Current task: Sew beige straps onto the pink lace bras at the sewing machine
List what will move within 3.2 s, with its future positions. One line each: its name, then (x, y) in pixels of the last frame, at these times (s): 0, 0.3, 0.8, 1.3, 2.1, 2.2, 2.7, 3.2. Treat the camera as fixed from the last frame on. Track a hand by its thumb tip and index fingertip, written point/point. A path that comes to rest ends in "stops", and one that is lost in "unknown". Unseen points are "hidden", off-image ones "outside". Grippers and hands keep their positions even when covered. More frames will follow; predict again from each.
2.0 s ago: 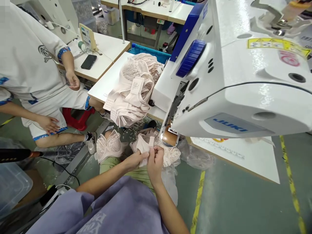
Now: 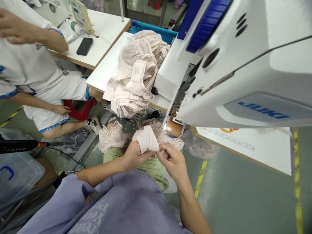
pale pink lace bra: (151, 138) (153, 137) (159, 137) (164, 140) (168, 142) (168, 142) (170, 148) (168, 127)
left hand: (155, 151)/(154, 155) (156, 150)/(153, 154) (159, 145)/(151, 149) (165, 151)/(162, 154) (169, 147)/(163, 148) (171, 146)/(164, 149) (136, 145)/(150, 124) (160, 140)/(179, 133)
right hand: (157, 151)/(156, 153) (156, 151)/(156, 153) (168, 148)/(165, 147) (168, 154)/(170, 153) (168, 149)/(165, 149) (169, 148)/(166, 149) (184, 152)/(177, 148) (188, 131)/(197, 133)

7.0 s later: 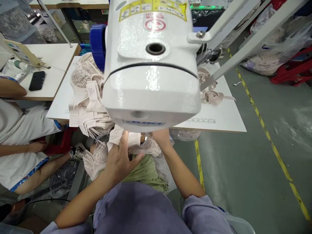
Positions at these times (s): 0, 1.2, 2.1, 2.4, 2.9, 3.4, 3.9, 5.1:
pale pink lace bra: (134, 140) (133, 151) (144, 149) (142, 150) (136, 150) (133, 150) (132, 149) (130, 152)
red and yellow scissors: hidden (187, 112) (187, 112) (184, 116) (147, 169) (149, 166) (140, 167) (173, 144)
left hand: (140, 151)/(126, 129) (130, 157)/(131, 167) (130, 152)/(127, 160) (129, 152)/(129, 160) (126, 150)/(127, 158) (122, 153)/(124, 158) (122, 151)/(123, 158) (119, 151)/(121, 157)
right hand: (148, 116)/(149, 112) (136, 157)/(133, 151) (173, 120)/(170, 116) (186, 110)/(186, 108) (149, 175)/(149, 164) (153, 173)/(152, 163) (145, 175)/(143, 162) (171, 147)/(175, 141)

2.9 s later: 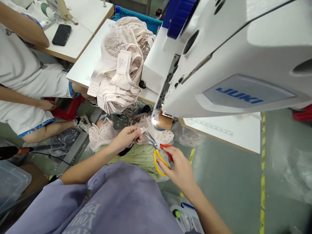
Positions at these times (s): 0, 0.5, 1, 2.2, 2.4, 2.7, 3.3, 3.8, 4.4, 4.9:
pale pink lace bra: (154, 133) (150, 133) (150, 130) (150, 132) (153, 132) (144, 131) (152, 141) (152, 127) stops
red and yellow scissors: (160, 153) (161, 152) (152, 149) (188, 139) hidden hidden hidden hidden hidden hidden
left hand: (143, 130)/(141, 138) (139, 131)/(138, 137) (139, 130)/(138, 137) (139, 128)/(137, 135) (141, 129)/(140, 137) (149, 146)/(146, 154) (135, 154)/(154, 138) (156, 146)/(164, 126) (153, 135)/(162, 119) (154, 135)/(161, 119)
right hand: (158, 159)/(161, 150) (161, 159)/(162, 150) (153, 158)/(154, 146) (186, 141)/(189, 138) unknown

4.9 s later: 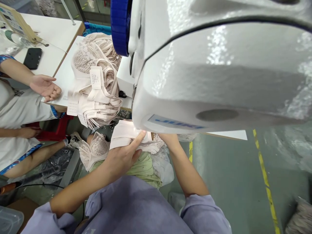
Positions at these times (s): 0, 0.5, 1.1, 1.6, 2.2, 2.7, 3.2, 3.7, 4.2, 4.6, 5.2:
pale pink lace bra: (136, 138) (136, 140) (140, 139) (145, 140) (155, 156) (148, 164) (149, 145) (132, 141) (145, 143) stops
pale pink lace bra: (94, 150) (94, 150) (94, 150) (94, 150) (94, 150) (94, 150) (94, 150) (92, 154) (142, 177) (158, 172) (147, 175)
left hand: (139, 149)/(143, 132) (137, 150)/(141, 132) (141, 152)/(145, 133) (144, 153)/(143, 130) (141, 178)/(138, 158) (126, 151)/(124, 142) (128, 148)/(132, 141) (84, 160)/(84, 165) (138, 161)/(137, 161) (150, 154)/(144, 159) (144, 157)/(149, 150)
right hand: (152, 122)/(150, 120) (162, 117)/(159, 114) (163, 126)/(160, 125) (162, 132)/(159, 130) (165, 163)/(158, 162) (171, 186)/(165, 183) (180, 146)/(187, 143) (143, 140)/(147, 134) (138, 191)/(149, 197) (211, 112)/(209, 111) (223, 109)/(217, 103)

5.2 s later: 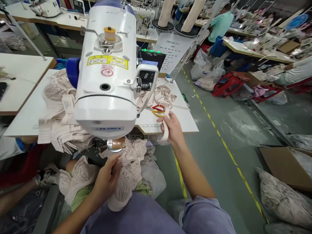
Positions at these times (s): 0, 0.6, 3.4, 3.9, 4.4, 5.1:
pale pink lace bra: (124, 182) (114, 189) (92, 181) (93, 180) (92, 181) (97, 186)
red and yellow scissors: (157, 110) (157, 110) hidden hidden hidden (115, 177)
beige strap: (165, 129) (135, 154) hidden hidden (168, 124) (168, 124)
left hand: (120, 165)/(123, 158) (130, 167)/(128, 178) (98, 165)/(100, 168) (99, 165)/(102, 168) (99, 165)/(102, 167) (105, 169)/(108, 172)
right hand: (164, 115)/(163, 112) (130, 156)/(129, 155) unknown

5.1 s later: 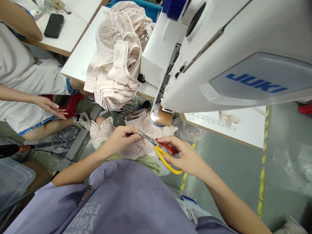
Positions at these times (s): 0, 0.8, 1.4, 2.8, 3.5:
pale pink lace bra: (134, 147) (135, 148) (142, 150) hidden (156, 155)
red and yellow scissors: (162, 150) (167, 150) (207, 106) (211, 109) (211, 109)
beige strap: (229, 119) (229, 119) (229, 119) (255, 121) (173, 144)
right hand: (162, 154)/(157, 142) (167, 154)/(162, 144) (203, 112)/(203, 106) (259, 117)/(253, 125) (181, 138)/(181, 138)

